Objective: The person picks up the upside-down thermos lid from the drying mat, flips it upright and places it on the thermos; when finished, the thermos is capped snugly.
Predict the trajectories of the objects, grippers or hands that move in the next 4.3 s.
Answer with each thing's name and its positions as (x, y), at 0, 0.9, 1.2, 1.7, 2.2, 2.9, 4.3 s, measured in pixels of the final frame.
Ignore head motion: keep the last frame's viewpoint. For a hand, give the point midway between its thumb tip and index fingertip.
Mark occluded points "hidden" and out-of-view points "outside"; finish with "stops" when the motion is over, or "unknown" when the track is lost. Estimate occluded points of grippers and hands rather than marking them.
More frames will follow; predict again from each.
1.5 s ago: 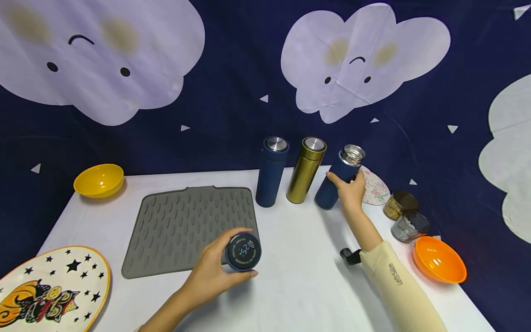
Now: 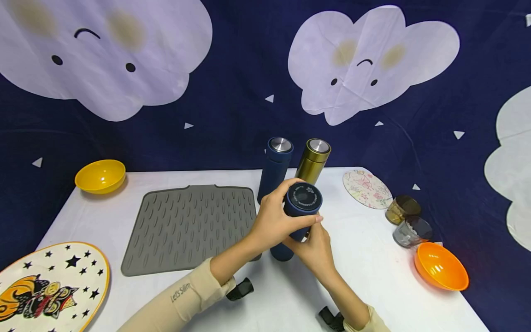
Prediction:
left hand: (314, 200) (306, 199) stops

